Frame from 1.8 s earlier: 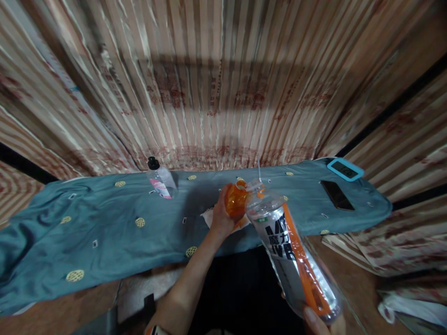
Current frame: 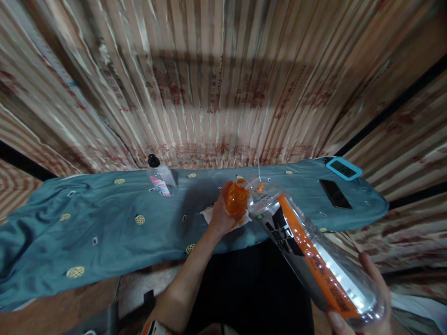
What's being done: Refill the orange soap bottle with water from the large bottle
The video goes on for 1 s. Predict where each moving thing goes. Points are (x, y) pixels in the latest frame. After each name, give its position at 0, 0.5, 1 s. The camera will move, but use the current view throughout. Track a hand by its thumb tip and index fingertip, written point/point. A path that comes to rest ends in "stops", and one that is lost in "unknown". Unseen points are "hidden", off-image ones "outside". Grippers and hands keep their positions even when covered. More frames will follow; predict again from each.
large clear water bottle with orange label: (313, 256) (300, 249) (281, 241)
right hand: (322, 294)/(368, 258) (305, 288)/(331, 256) (281, 283)/(301, 250)

